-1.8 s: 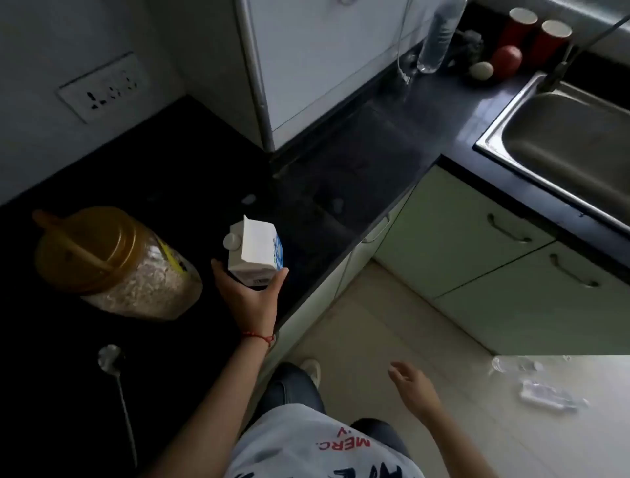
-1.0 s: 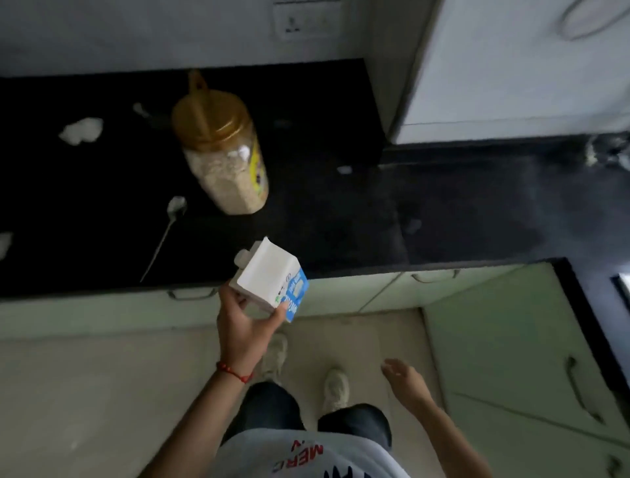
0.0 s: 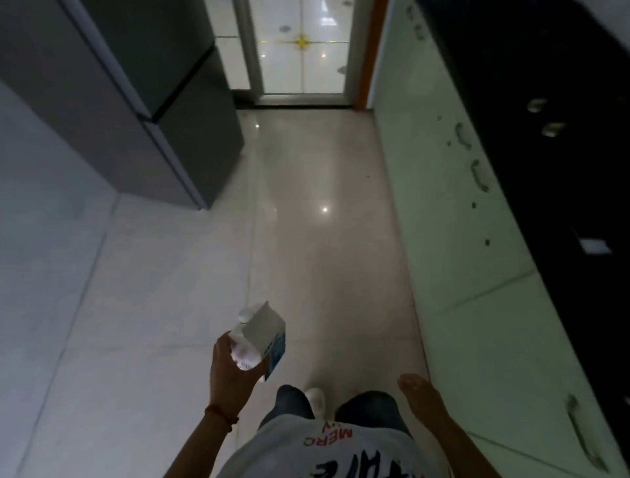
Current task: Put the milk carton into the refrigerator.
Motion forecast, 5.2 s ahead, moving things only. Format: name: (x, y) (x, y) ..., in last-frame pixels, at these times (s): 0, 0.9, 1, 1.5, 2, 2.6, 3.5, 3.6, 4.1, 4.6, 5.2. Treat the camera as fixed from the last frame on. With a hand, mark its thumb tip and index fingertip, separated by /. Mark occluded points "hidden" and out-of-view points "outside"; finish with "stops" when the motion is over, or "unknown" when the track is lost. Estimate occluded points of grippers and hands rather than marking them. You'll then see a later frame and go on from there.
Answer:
white and blue milk carton: (259, 338) (144, 226) (129, 216) (55, 88) (54, 70) (18, 35) outside outside outside outside outside
grey upper refrigerator door: (148, 44) (148, 44) (148, 44) (148, 44) (148, 44) outside outside outside outside outside outside
left hand: (269, 363)/(243, 339) (164, 240)/(135, 242) (149, 229)/(122, 231) (77, 108)/(46, 103) (76, 87)/(44, 84) (36, 59)/(10, 43) (79, 25)/outside (85, 15)/outside outside outside outside
right hand: (403, 382)/(402, 378) (274, 199)/(272, 203) (251, 189)/(245, 183) (182, 122)/(189, 127) outside outside outside outside outside outside outside

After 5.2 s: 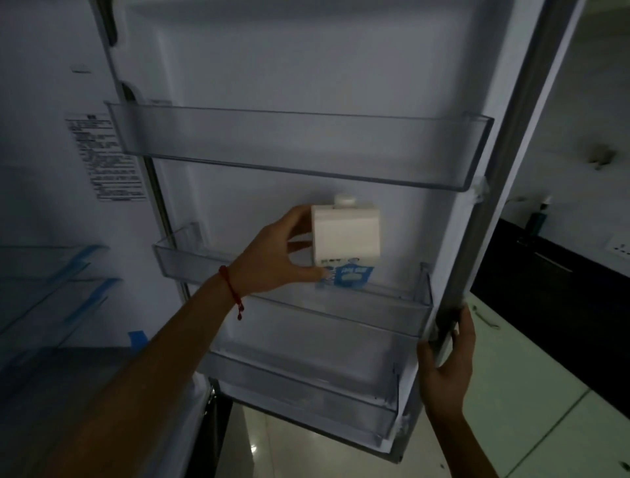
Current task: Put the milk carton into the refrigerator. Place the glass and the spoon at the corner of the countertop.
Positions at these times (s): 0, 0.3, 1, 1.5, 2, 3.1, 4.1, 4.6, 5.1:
white and blue milk carton: (345, 243) (337, 255) (324, 274) (324, 274) (324, 274) hidden hidden hidden hidden
grey upper refrigerator door: (330, 212) (329, 207) (329, 226) (366, 293) (137, 427) hidden hidden hidden hidden
left hand: (330, 278)/(331, 213) (317, 276)/(328, 235) (288, 317)/(275, 288) (201, 417)/(174, 352) unknown
right hand: (426, 337)/(462, 301) (424, 336)/(461, 301) (425, 388)/(468, 343) (459, 472)/(478, 391) outside outside unknown

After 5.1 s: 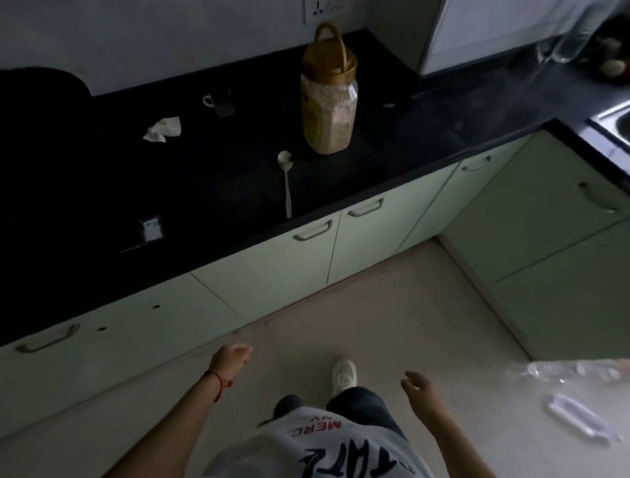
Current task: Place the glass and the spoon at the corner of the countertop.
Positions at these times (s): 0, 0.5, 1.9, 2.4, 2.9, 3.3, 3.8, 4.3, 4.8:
long metal spoon: (286, 181) (286, 181) (296, 171) (302, 166) (307, 167) (310, 166) (283, 198) (193, 323) (56, 449)
small clear glass with handle: (222, 102) (222, 102) (222, 102) (222, 99) (233, 113) (241, 124) (211, 210) (128, 467) outside
left hand: (249, 348)/(253, 360) (254, 304)/(255, 312) (225, 128)/(228, 125) (234, 103)/(211, 92) (229, 119)/(225, 122) (239, 122)/(239, 131) (211, 224)/(220, 212) outside/(147, 465) outside
right hand: (402, 382)/(405, 375) (362, 250)/(361, 246) (287, 141)/(283, 138) (295, 141)/(289, 127) (302, 140)/(296, 129) (303, 138)/(298, 130) (262, 169)/(256, 167) (145, 317)/(137, 319) outside

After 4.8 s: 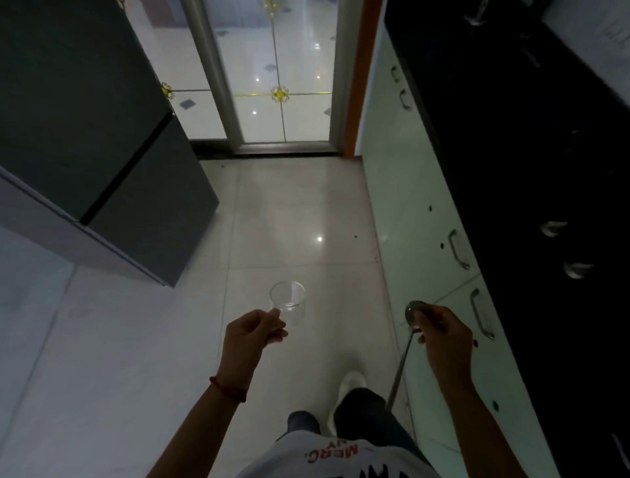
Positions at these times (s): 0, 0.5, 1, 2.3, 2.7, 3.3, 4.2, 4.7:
long metal spoon: (405, 353) (384, 201) (355, 122) (423, 12) outside outside hidden hidden
small clear glass with handle: (288, 300) (294, 165) (272, 99) outside outside outside outside outside
left hand: (275, 312)/(285, 323) (283, 187)/(293, 192) (266, 118)/(273, 120) outside outside outside outside (443, 2)/outside
right hand: (416, 314)/(415, 307) (390, 172)/(389, 169) (361, 102)/(361, 100) (443, 1)/outside outside outside (461, 9)/(473, 11) (444, 31)/(449, 43)

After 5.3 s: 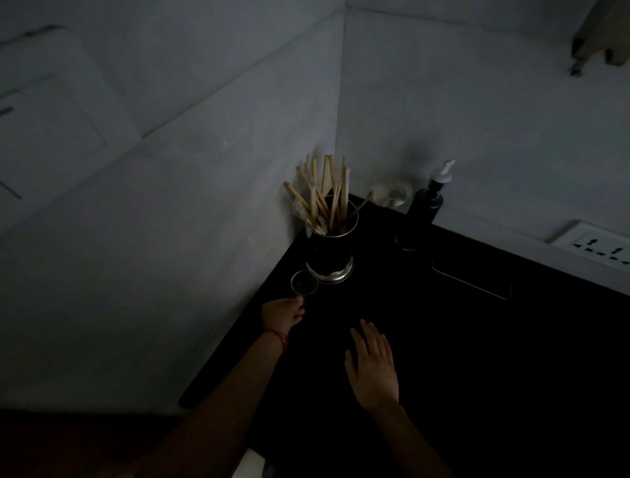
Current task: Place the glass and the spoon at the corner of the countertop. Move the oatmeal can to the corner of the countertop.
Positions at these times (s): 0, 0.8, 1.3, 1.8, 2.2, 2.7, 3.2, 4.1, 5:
left hand: (301, 299)/(301, 302) (341, 383)/(346, 373) outside outside outside unknown
right hand: (346, 354)/(351, 340) (454, 460)/(456, 450) outside outside unknown

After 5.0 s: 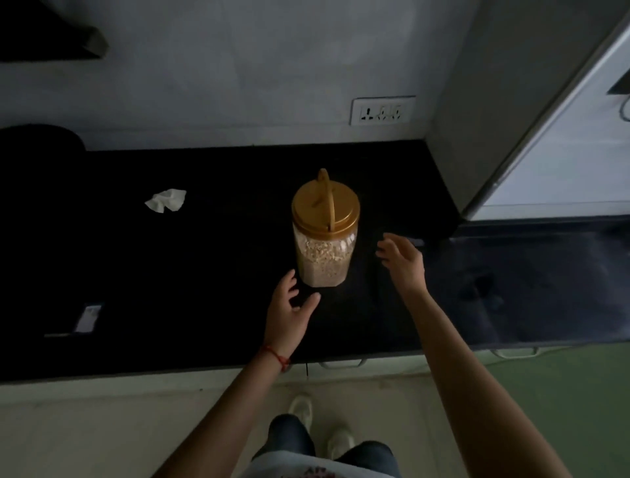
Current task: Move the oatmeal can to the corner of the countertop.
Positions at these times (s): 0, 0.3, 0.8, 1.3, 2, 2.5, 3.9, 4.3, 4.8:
oatmeal jar with gold lid: (325, 235) (326, 233) (321, 232) (305, 237) (304, 234) (290, 273) outside outside outside
left hand: (318, 293)/(294, 270) (350, 268)/(304, 244) (348, 266)/(294, 236) (324, 265)/(276, 234) (284, 226)/(285, 220) (271, 267)/(257, 264) outside unknown
right hand: (384, 240)/(381, 234) (357, 201)/(349, 197) (346, 204)/(330, 208) (336, 211)/(323, 219) (318, 204)/(323, 193) (308, 244)/(293, 235) outside unknown

